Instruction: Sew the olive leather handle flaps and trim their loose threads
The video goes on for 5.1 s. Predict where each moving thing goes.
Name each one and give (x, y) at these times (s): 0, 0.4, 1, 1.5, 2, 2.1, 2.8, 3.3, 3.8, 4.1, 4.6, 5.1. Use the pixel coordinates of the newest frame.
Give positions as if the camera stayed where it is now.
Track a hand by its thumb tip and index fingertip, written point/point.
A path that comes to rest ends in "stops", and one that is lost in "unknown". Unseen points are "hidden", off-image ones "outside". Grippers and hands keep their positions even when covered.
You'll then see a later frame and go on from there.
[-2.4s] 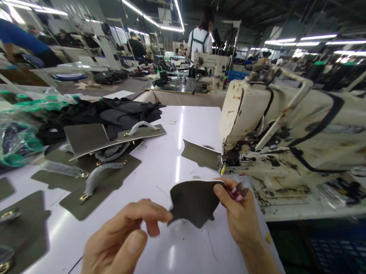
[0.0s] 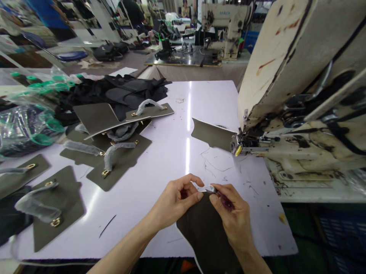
olive leather flap with wrapped handle: (206, 234) (209, 233) (215, 237) (219, 235) (216, 235) (216, 235) (210, 234) (212, 234) (206, 220) (178, 192) (191, 189) (182, 184)
pink-handled thread snips: (221, 196) (226, 195) (220, 188) (226, 187) (215, 190) (215, 189) (210, 194) (207, 195) (226, 185) (240, 198) (241, 197) (245, 197)
left hand: (203, 193)/(203, 188) (204, 188)/(210, 189) (209, 200)/(203, 206) (206, 200)/(203, 206) (205, 200)/(201, 208) (204, 200)/(201, 207) (187, 195)/(187, 200) (189, 199)/(190, 201) (191, 214)/(193, 200) (177, 206)/(194, 206) (199, 205)/(196, 181) (197, 192)/(204, 184)
right hand: (213, 196)/(210, 188) (210, 196)/(216, 187) (207, 191)/(214, 189) (218, 190)/(218, 177) (217, 192)/(212, 182) (216, 192)/(212, 182) (206, 197)/(207, 189) (205, 195)/(206, 196) (214, 184)/(215, 181) (231, 188)/(214, 182) (219, 196)/(218, 180) (222, 194)/(220, 185)

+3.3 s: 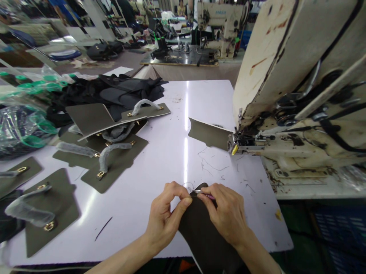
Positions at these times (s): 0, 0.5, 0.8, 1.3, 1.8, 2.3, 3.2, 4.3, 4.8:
olive leather flap with wrapped handle: (209, 233) (203, 220) (174, 192) (188, 189) (179, 184) (173, 185) (184, 187) (182, 191) (182, 191)
pink-handled thread snips: (205, 195) (223, 184) (236, 197) (238, 196) (242, 196) (240, 193) (245, 186) (242, 188) (239, 198)
left hand: (186, 198)/(187, 201) (188, 214)/(191, 199) (174, 206)/(190, 206) (196, 205)/(193, 181) (194, 192)/(201, 184) (195, 192)/(200, 185) (190, 196)/(199, 190) stops
right hand: (202, 194)/(204, 196) (211, 183)/(213, 180) (227, 187)/(211, 181) (216, 195)/(215, 180) (219, 193)/(217, 184) (220, 193)/(217, 189) (224, 187)/(224, 192) (221, 189)/(220, 187) (222, 196)/(222, 195)

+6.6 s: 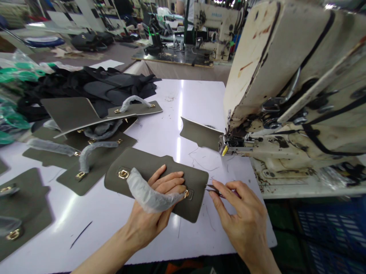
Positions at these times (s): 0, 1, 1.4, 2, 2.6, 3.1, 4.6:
olive leather flap with wrapped handle: (157, 183) (157, 186) (161, 187) (155, 182) (152, 180) (151, 180) (148, 181)
pink-handled thread snips: (218, 191) (212, 190) (213, 197) (220, 196) (214, 195) (212, 194) (206, 192)
right hand: (217, 193)/(214, 183) (212, 194)/(211, 183) (211, 200)/(210, 191) (216, 197)/(215, 186) (212, 198)/(211, 187) (212, 197)/(210, 185) (207, 196)/(203, 188)

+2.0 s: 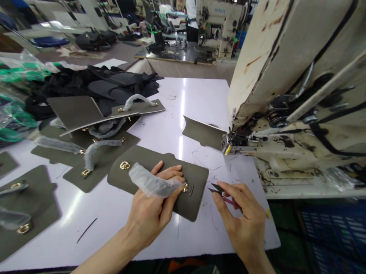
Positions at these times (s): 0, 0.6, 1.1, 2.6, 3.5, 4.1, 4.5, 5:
olive leather flap with wrapped handle: (158, 181) (155, 179) (155, 179) (152, 180) (156, 180) (157, 181) (160, 189) (173, 202)
pink-handled thread snips: (224, 196) (218, 195) (216, 193) (209, 192) (222, 201) (209, 199) (231, 176) (237, 191)
left hand: (176, 188)/(185, 183) (175, 190)/(185, 185) (174, 192)/(186, 186) (174, 191)/(185, 187) (178, 194)/(190, 189) (179, 194)/(191, 190) (179, 202)/(189, 198) (177, 181)/(182, 185)
right hand: (220, 197)/(218, 185) (216, 198)/(215, 187) (215, 196)/(214, 185) (211, 195)/(207, 187) (211, 195)/(211, 186) (218, 193)/(212, 197) (234, 174)/(232, 173) (213, 188)/(216, 166)

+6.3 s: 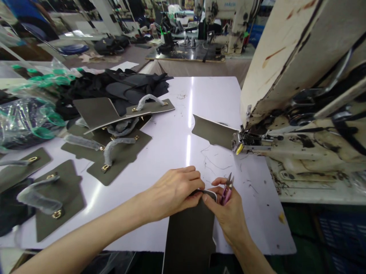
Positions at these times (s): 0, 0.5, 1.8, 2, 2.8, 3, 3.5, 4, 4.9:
olive leather flap with wrapped handle: (190, 237) (190, 237) (188, 236) (188, 237) (194, 232) (194, 231) (195, 231) (196, 231) (190, 209)
pink-handled thread snips: (227, 190) (224, 192) (222, 193) (219, 195) (220, 192) (219, 187) (204, 185) (204, 186) (258, 196)
left hand: (201, 194)/(203, 196) (197, 191)/(194, 195) (197, 192)/(197, 193) (194, 193)/(192, 197) (191, 189)/(190, 192) (192, 190)/(191, 193) (194, 189)/(193, 193) (197, 188)/(195, 193) (180, 210)/(193, 201)
right hand: (204, 195)/(214, 184) (202, 196)/(214, 187) (203, 194)/(214, 187) (201, 195)/(212, 188) (207, 189)/(215, 184) (208, 190)/(210, 182) (207, 188)/(202, 182) (205, 188)/(205, 188) (242, 183)/(240, 205)

